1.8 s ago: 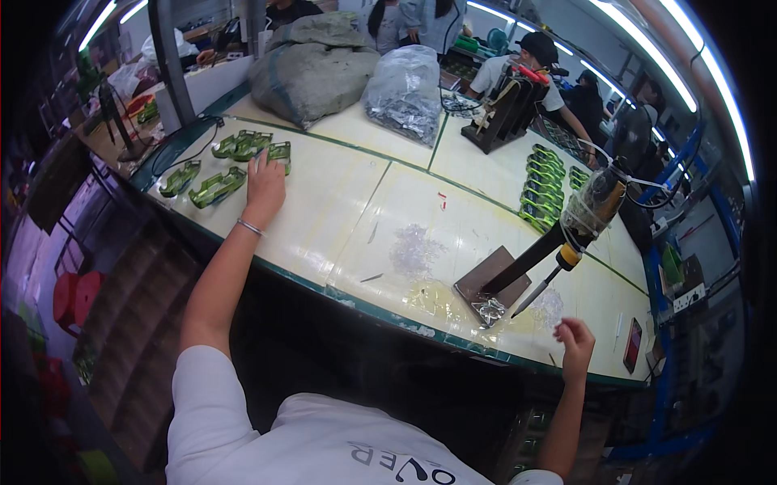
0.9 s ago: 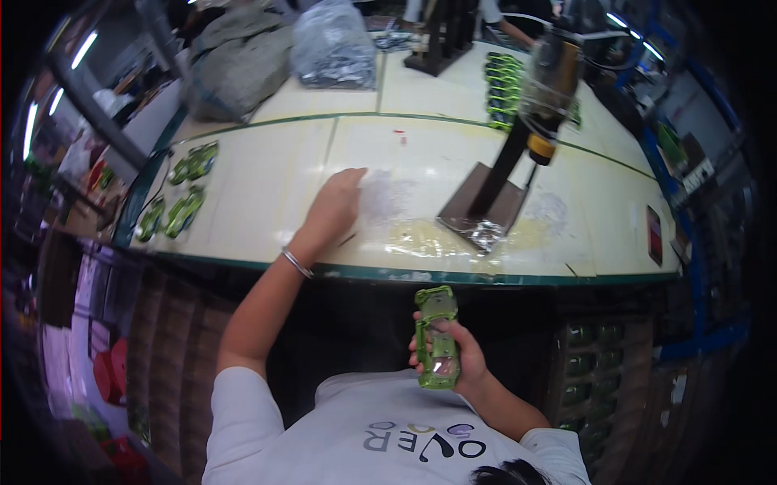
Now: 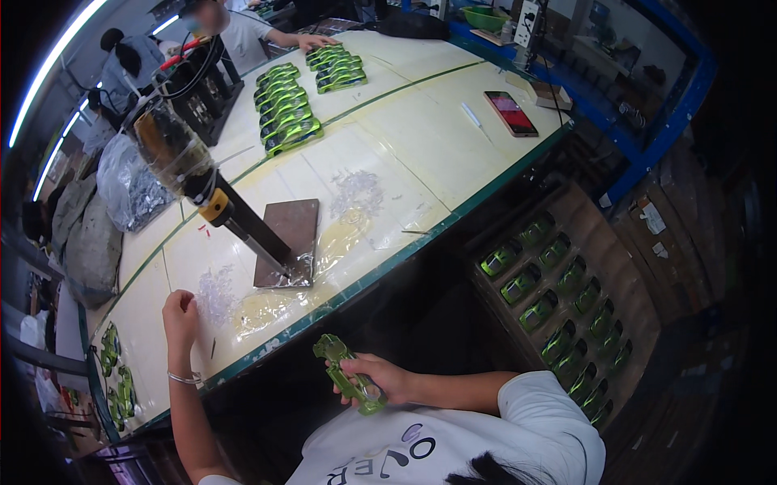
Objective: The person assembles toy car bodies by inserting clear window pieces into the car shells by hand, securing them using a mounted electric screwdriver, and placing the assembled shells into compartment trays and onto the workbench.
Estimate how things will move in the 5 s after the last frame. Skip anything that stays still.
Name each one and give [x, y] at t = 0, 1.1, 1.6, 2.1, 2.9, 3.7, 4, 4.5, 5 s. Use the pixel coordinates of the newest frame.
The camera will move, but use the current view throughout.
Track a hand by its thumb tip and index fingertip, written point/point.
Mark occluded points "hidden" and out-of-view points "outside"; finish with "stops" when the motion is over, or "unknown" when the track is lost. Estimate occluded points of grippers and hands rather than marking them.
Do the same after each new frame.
green toy car shell: [350, 375] [322, 348] [321, 354] [324, 355] [325, 349] [331, 369] [327, 369] [340, 372] [340, 365]
left hand: [191, 301]/[190, 298] [283, 380]/[266, 365] [301, 386]/[286, 370] [308, 388]/[291, 368] [326, 382]/[308, 357] [289, 362]/[313, 354] [290, 359]/[312, 350] [324, 359]/[341, 351] [325, 353]/[340, 345]
right hand: [342, 360]/[333, 370] [332, 381]/[314, 319] [330, 378]/[303, 330] [333, 382]/[307, 330] [334, 372]/[316, 320] [407, 190]/[407, 189] [419, 183]/[418, 184] [352, 334]/[354, 339] [350, 332]/[352, 336]

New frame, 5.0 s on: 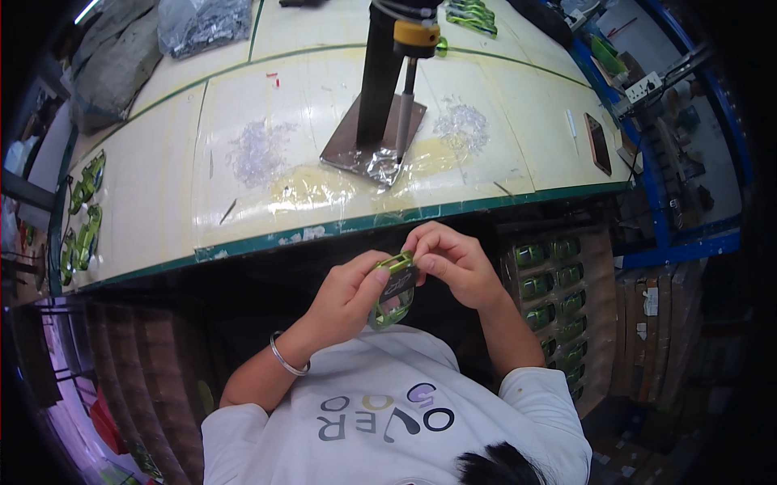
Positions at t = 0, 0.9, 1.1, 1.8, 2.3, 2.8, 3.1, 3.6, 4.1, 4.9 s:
green toy car shell: [393, 291] [367, 316] [347, 288] [344, 312] [341, 319] [360, 314] [397, 314] [417, 313] [403, 289] [421, 223]
left hand: [386, 271]/[399, 269] [352, 292]/[363, 289] [328, 287]/[341, 276] [354, 339]/[346, 281] [354, 330]/[338, 286] [350, 306]/[348, 263] [369, 318]/[394, 258] [413, 357]/[397, 255] [399, 318]/[383, 239] [409, 240]/[395, 173]
right hand: [423, 260]/[419, 265] [383, 285]/[373, 271] [345, 324]/[354, 274] [342, 348]/[339, 315] [344, 358]/[339, 308] [351, 333]/[363, 276] [419, 307]/[418, 258] [449, 289]/[419, 258] [436, 258]/[397, 243] [458, 191]/[416, 177]

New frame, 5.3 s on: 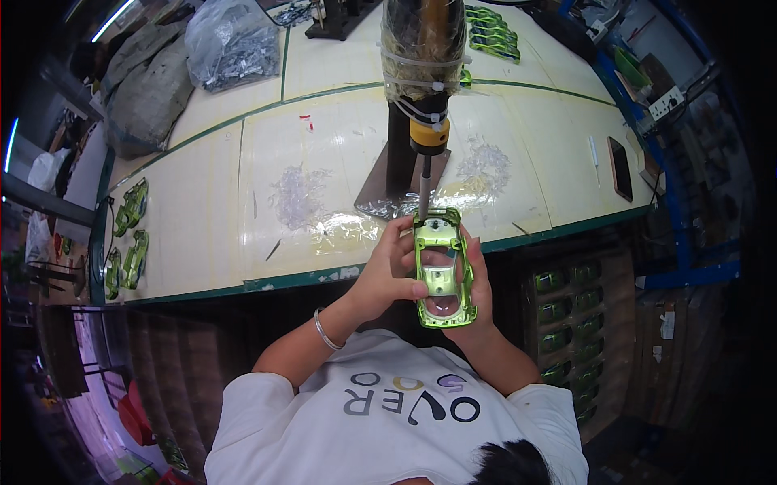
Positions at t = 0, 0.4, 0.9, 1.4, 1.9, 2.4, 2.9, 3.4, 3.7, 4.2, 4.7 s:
green toy car shell: [443, 268] [450, 266] [461, 263] [453, 262] [462, 253] [465, 251] [456, 254] [541, 182] [454, 97] [439, 97] [439, 97]
left hand: [428, 291]/[420, 219] [438, 283]/[422, 220] [452, 285]/[426, 220] [436, 303]/[410, 229] [435, 329]/[403, 230] [438, 340]/[403, 230] [427, 336]/[399, 234] [406, 326]/[413, 291] [384, 313]/[389, 284] [236, 224]/[222, 215] [147, 205]/[145, 203]
right hand: [481, 237]/[440, 219] [492, 240]/[444, 225] [494, 238]/[454, 219] [481, 230]/[436, 229] [484, 219]/[436, 234] [484, 217]/[431, 232] [472, 226]/[433, 239] [557, 171]/[533, 161] [460, 113]/[460, 88] [488, 121]/[488, 107] [517, 241]/[519, 231]

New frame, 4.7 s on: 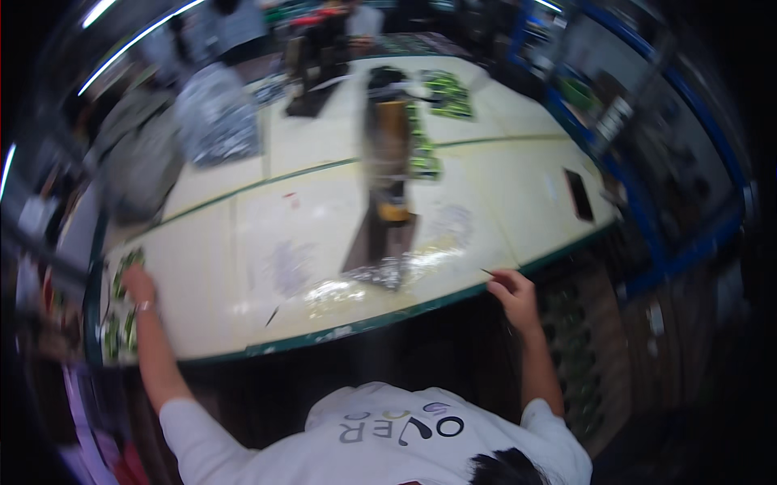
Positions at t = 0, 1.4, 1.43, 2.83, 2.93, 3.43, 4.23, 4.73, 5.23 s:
green toy car shell: [132, 262] [387, 367] [387, 367] [379, 357] [378, 352] [376, 350] [377, 347] [370, 365] [369, 363]
left hand: [141, 274]/[139, 272] [308, 244]/[312, 237] [308, 243]/[311, 239] [276, 322]/[277, 315] [293, 335]/[293, 322] [355, 371]/[354, 349] [360, 373]/[358, 344] [330, 341]/[348, 336] [331, 343]/[349, 339]
right hand: [490, 284]/[491, 274] [370, 377]/[369, 350] [371, 377]/[371, 349] [375, 389]/[376, 337] [376, 384]/[377, 331] [380, 375]/[379, 323] [376, 372]/[383, 323] [407, 344]/[409, 316] [470, 241]/[471, 238]

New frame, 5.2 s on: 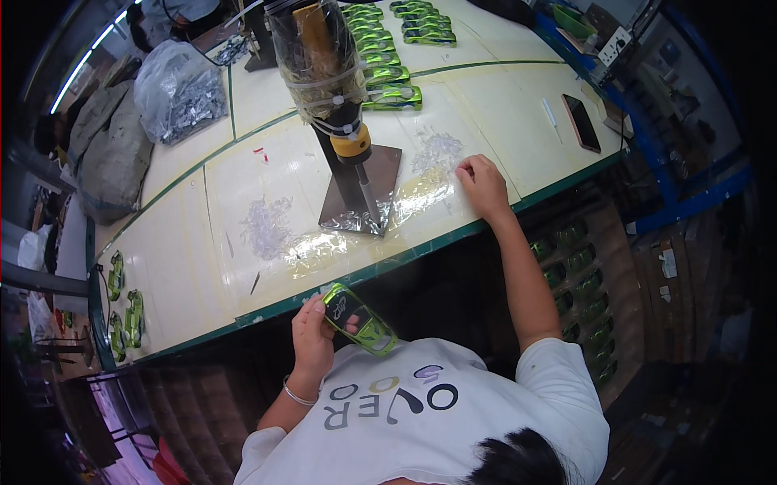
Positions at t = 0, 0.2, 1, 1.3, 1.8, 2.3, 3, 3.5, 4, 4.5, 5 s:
green toy car shell: [359, 319] [359, 317] [378, 322] [371, 323] [368, 320] [369, 318] [369, 316] [372, 320] [377, 320] [376, 322] [364, 305]
left hand: [318, 301]/[337, 294] [317, 299]/[337, 292] [343, 301]/[362, 294] [336, 304]/[356, 297] [333, 299]/[353, 293] [337, 297]/[355, 290] [349, 297]/[368, 288] [363, 309]/[376, 295] [368, 310]/[381, 296] [369, 317]/[380, 301] [339, 301]/[362, 278]
right hand: [463, 173]/[464, 170] [486, 162]/[481, 154] [473, 195]/[468, 189] [476, 183]/[473, 178] [467, 178]/[466, 177] [492, 165]/[486, 159] [442, 250]/[439, 245] [400, 290]/[396, 289] unknown

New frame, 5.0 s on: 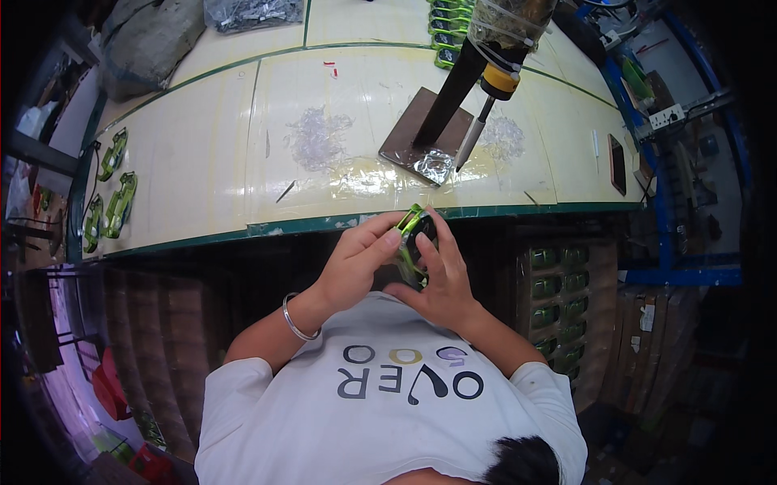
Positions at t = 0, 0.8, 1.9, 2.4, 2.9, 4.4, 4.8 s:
green toy car shell: [414, 245] [452, 255] [464, 219] [472, 222] [476, 221] [487, 209] [469, 208]
left hand: [397, 232]/[419, 218] [437, 264]/[439, 208] [454, 235]/[442, 170] [461, 235]/[449, 173] [475, 242]/[447, 172] [459, 286]/[438, 173] [443, 284]/[418, 175]
right hand: [395, 278]/[416, 232] [472, 251]/[455, 207] [491, 198]/[463, 170] [500, 199]/[464, 176] [507, 197]/[468, 174] [493, 179]/[464, 181] [475, 180]/[445, 185]

